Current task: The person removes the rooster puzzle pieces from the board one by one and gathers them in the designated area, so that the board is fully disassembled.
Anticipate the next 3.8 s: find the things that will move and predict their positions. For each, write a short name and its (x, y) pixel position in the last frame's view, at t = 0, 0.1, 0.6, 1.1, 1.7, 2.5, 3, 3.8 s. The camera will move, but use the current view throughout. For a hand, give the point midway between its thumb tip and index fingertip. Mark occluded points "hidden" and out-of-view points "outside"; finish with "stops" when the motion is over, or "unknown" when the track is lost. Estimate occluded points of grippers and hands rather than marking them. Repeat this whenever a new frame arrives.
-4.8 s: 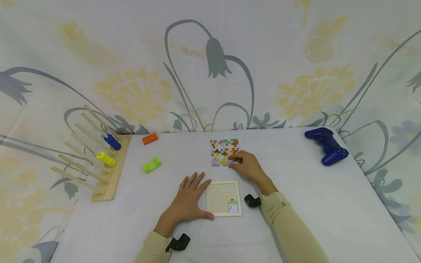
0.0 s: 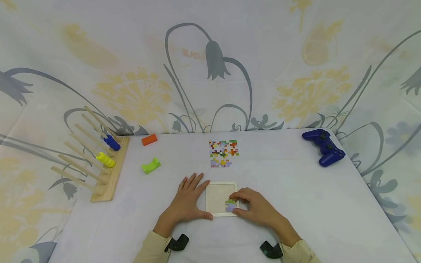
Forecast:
purple and green corner puzzle piece: (230, 206) (230, 203) (235, 183) (237, 168) (236, 163) stops
right hand: (233, 204) (233, 201) (237, 182) (239, 167) (240, 163) stops

